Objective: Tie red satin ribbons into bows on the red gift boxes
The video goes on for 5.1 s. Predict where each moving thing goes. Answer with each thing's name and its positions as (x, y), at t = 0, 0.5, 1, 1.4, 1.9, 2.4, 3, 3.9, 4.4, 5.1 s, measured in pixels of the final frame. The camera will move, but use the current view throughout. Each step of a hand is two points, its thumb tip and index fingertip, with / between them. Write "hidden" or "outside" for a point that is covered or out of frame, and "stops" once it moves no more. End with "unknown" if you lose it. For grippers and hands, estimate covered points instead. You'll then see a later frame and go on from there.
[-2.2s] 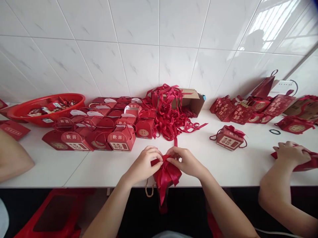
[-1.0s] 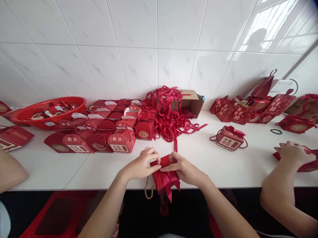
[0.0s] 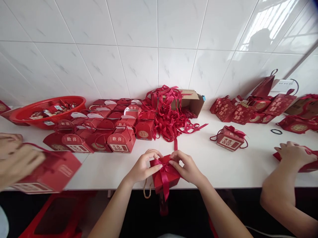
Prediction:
red gift box with gold cord: (165, 175) (166, 175) (164, 176) (165, 176) (165, 178) (175, 174) (219, 126) stops
red satin ribbon: (164, 166) (165, 166) (164, 168) (165, 169) (165, 171) (175, 168) (220, 119) stops
red gift box with rounded flaps and red cord: (50, 172) (50, 172) (50, 172) (50, 172) (50, 172) (50, 172) (119, 161) (158, 167) (159, 163) (162, 164)
red satin ribbon: (176, 143) (176, 143) (176, 143) (176, 143) (176, 143) (176, 143) (176, 143) (175, 143) (187, 148) (174, 148)
left hand: (161, 165)/(157, 165) (164, 161)/(160, 166) (167, 168)/(162, 168) (167, 164)/(157, 169) (166, 169)/(159, 173) (134, 164)/(126, 159) (125, 168)/(104, 157) (154, 179)/(147, 156) (154, 165)/(160, 157) (164, 159)/(168, 158)
right hand: (172, 162)/(171, 161) (171, 161)/(170, 160) (176, 157)/(179, 159) (175, 159)/(178, 158) (178, 160)/(182, 163) (183, 183)/(190, 152) (194, 161)/(204, 152) (177, 151)/(174, 146) (197, 148)/(198, 157) (169, 158)/(180, 167)

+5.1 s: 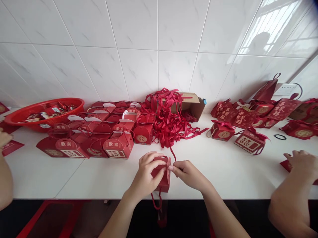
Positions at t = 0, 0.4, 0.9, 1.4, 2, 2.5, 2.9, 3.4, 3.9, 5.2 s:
red satin ribbon: (173, 156) (173, 156) (171, 163) (183, 167) (155, 161) (152, 163) (145, 166) (159, 166) (164, 166) (160, 170)
left hand: (162, 167)/(167, 166) (163, 168)/(166, 167) (158, 163)/(160, 164) (149, 173)/(148, 168) (143, 171)/(140, 167) (144, 165)/(143, 170) (126, 169)/(124, 169) (148, 162)/(146, 171) (147, 163)/(146, 170) (143, 166)/(138, 175)
right hand: (168, 167)/(180, 177) (167, 166)/(177, 176) (169, 160)/(166, 156) (213, 163)/(214, 162) (154, 162)/(153, 166) (153, 163)/(151, 163) (175, 167)/(170, 157) (175, 165)/(177, 170) (180, 173)/(180, 167) (178, 167)/(183, 178)

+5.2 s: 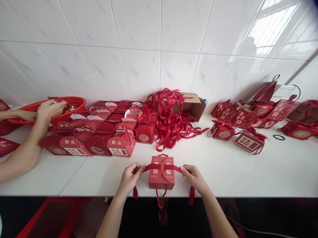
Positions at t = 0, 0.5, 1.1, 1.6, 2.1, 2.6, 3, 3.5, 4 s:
red satin ribbon: (162, 167) (162, 166) (162, 162) (162, 163) (162, 163) (164, 158) (169, 130) (169, 135) (163, 142)
left hand: (146, 164)/(141, 173) (136, 173)/(138, 174) (136, 164)/(139, 155) (121, 161)/(126, 156) (130, 140)/(134, 136) (157, 132)/(157, 129) (166, 134)/(167, 139) (169, 138)/(170, 135) (155, 132)/(160, 129)
right hand: (180, 165)/(185, 176) (188, 167)/(187, 175) (187, 167)/(184, 159) (199, 161)/(197, 162) (206, 141)/(202, 139) (187, 127)/(180, 135) (178, 130)/(174, 126) (174, 137)/(171, 139) (175, 140)/(166, 139)

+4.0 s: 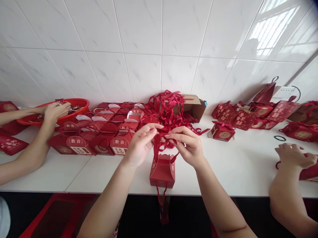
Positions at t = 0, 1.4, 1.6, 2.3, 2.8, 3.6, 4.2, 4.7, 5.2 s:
red satin ribbon: (163, 139) (161, 161) (162, 162) (162, 162) (162, 164) (162, 158) (162, 159) (161, 157) (160, 156)
left hand: (156, 131)/(161, 128) (156, 164)/(153, 157) (157, 164)/(152, 155) (159, 164)/(158, 164) (155, 165)/(146, 166) (159, 157)/(156, 151) (153, 161)/(150, 164) (159, 151)/(164, 155) (158, 159)/(158, 160)
right hand: (175, 139)/(167, 137) (165, 172)/(166, 153) (170, 165)/(173, 154) (175, 158)/(175, 169) (178, 160)/(181, 169) (166, 161)/(163, 160) (165, 158)/(162, 163) (160, 163)/(159, 165) (162, 159)/(163, 165)

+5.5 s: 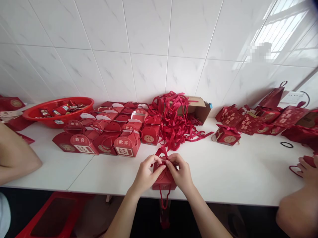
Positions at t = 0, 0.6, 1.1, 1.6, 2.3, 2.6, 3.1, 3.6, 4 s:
red gift box with rounded flaps and red cord: (164, 175) (164, 175) (165, 175) (166, 178) (169, 179) (169, 180) (168, 179) stops
red satin ribbon: (164, 159) (164, 160) (166, 157) (168, 167) (168, 172) (167, 172) (166, 173) (168, 172) (169, 168)
left hand: (162, 164)/(161, 165) (159, 164)/(161, 166) (163, 159)/(162, 155) (165, 167)/(168, 168) (165, 170)/(169, 172) (163, 167)/(168, 170) (158, 162)/(161, 165) (164, 163)/(163, 169) (168, 163)/(166, 169)
right hand: (167, 161)/(168, 160) (168, 164)/(165, 166) (170, 161)/(167, 166) (176, 168)/(171, 165) (174, 165)/(172, 159) (176, 167)/(168, 166) (173, 176)/(162, 173) (176, 171)/(164, 176) (176, 164)/(179, 163)

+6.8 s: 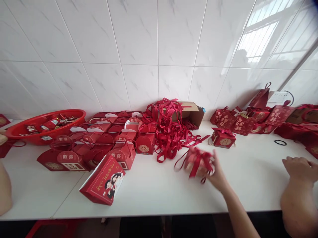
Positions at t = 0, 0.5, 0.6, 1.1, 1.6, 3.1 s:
red gift box with rounded flaps and red cord: (198, 164) (212, 126) stops
red satin ribbon: (199, 157) (213, 122) stops
red gift box with cartoon couple: (103, 180) (103, 180) (103, 180) (113, 183) (153, 187) (196, 143)
red satin ribbon: (161, 156) (161, 156) (161, 156) (162, 157) (172, 169) hidden
right hand: (200, 170)/(215, 151) (196, 176)/(194, 168) (190, 182)/(187, 172) (165, 164)/(160, 160) (177, 179)/(179, 155) (195, 155)/(200, 146)

